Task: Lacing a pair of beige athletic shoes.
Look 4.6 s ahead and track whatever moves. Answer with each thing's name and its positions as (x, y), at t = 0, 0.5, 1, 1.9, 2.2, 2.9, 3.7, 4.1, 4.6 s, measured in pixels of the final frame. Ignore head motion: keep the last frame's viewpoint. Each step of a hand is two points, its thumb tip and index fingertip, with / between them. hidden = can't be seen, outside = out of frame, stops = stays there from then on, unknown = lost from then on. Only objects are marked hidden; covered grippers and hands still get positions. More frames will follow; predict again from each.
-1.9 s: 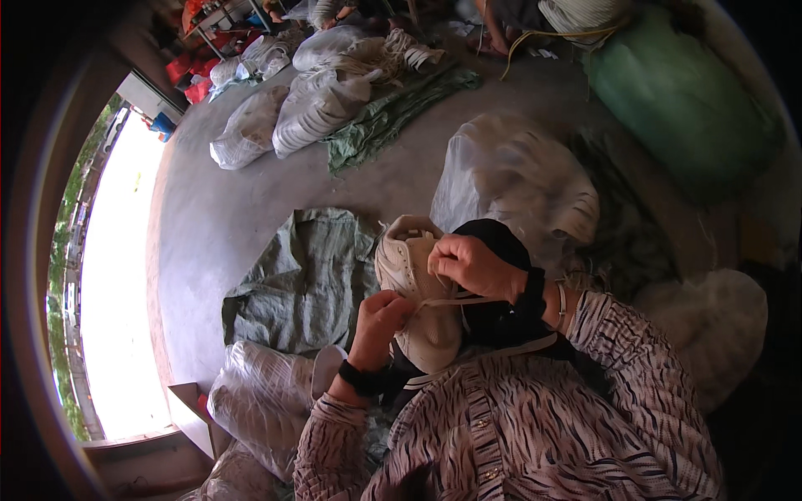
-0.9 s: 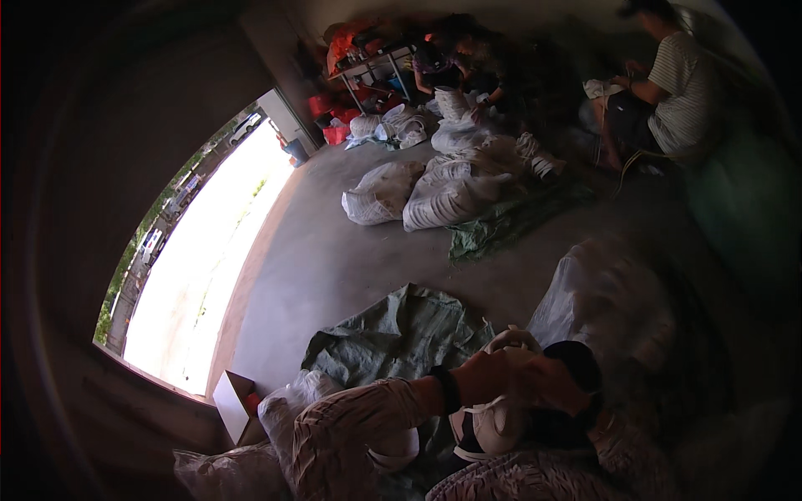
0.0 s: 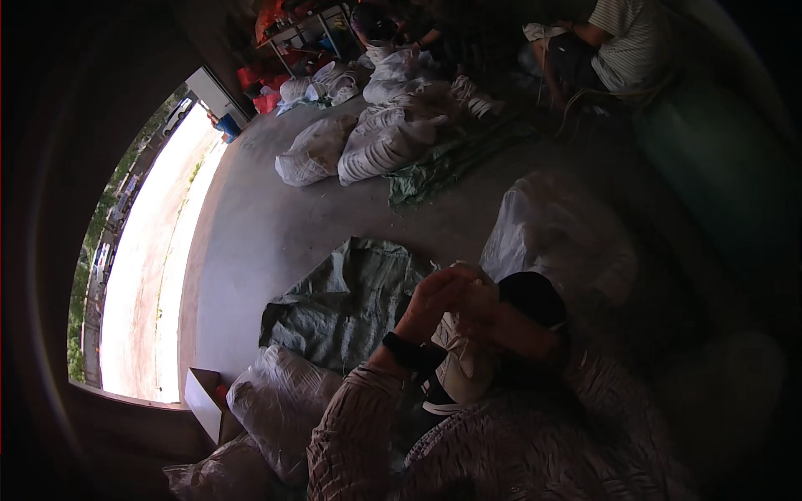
beige shoelace: (454, 351) (461, 346) (507, 313) (472, 336) (471, 334) (462, 334) stops
left hand: (460, 281)/(472, 276) (465, 284)/(477, 282) (496, 318)/(505, 323) (434, 350)/(446, 346) (450, 334)/(446, 328) (421, 334)/(423, 328) (307, 267)/(308, 263) (277, 268)/(279, 268) (289, 297)/(300, 297)
right hand: (467, 331)/(458, 328) (464, 346)/(483, 339) (542, 255)/(544, 291) (511, 323)/(506, 315) (507, 327)/(512, 324) (492, 368)/(499, 357) (500, 347)/(503, 339) (499, 342)/(499, 333) (524, 346)/(522, 340)

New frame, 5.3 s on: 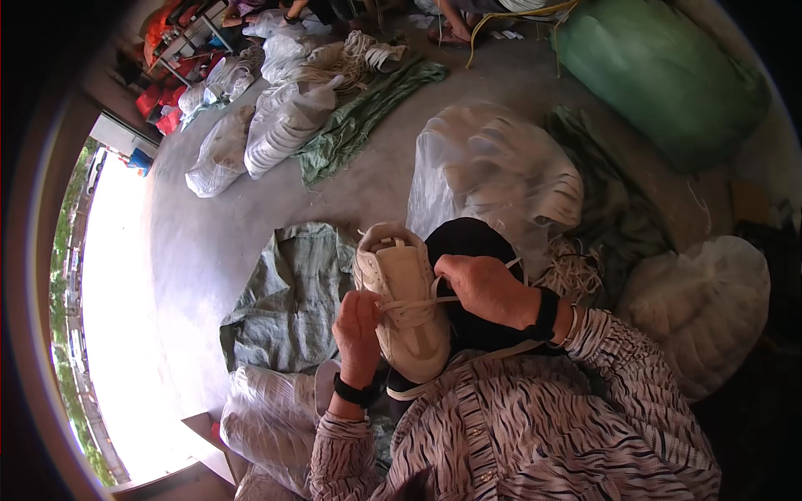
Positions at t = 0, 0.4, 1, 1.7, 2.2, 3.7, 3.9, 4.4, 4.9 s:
beige athletic shoe: (403, 301) (400, 304) (402, 303) (402, 303) (398, 306) (402, 310) (400, 309) (380, 315) (393, 306)
beige shoelace: (406, 307) (403, 311) (408, 314) (410, 311) (394, 314) (406, 316) (406, 314) (381, 314) (408, 303)
left hand: (362, 296)/(374, 310) (348, 309)/(363, 304) (383, 310)/(389, 323) (387, 306)/(391, 322) (353, 307)/(350, 296) (400, 264)/(403, 267) (407, 262)/(411, 264) (340, 258)/(363, 257) (325, 310)/(344, 306)
right hand: (448, 280)/(442, 275) (454, 288)/(453, 284) (453, 288)/(457, 285) (440, 289)/(440, 285) (437, 302)/(431, 288) (411, 256)/(406, 254) (400, 282)/(397, 286) (487, 175)/(478, 205) (566, 171)/(557, 176)

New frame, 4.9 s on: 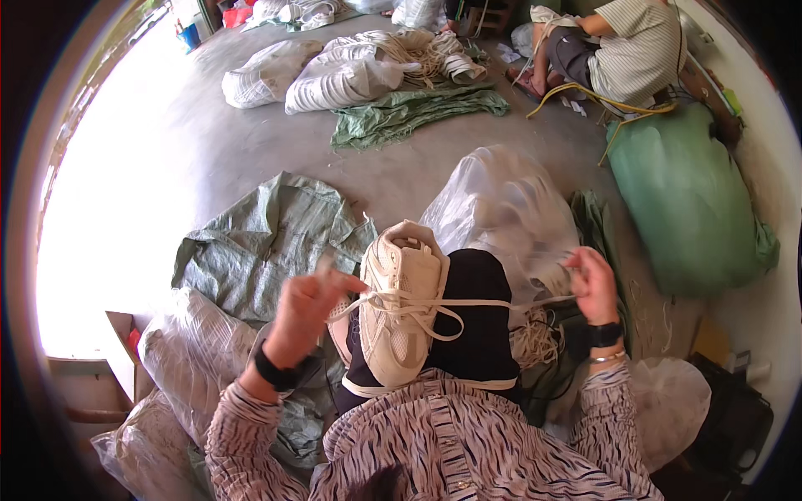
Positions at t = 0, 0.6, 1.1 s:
left hand: (334, 275)/(351, 280) (393, 309)/(381, 298) (379, 309)/(366, 302)
right hand: (583, 253)/(574, 254) (547, 267)/(538, 273) (457, 328)/(455, 336)

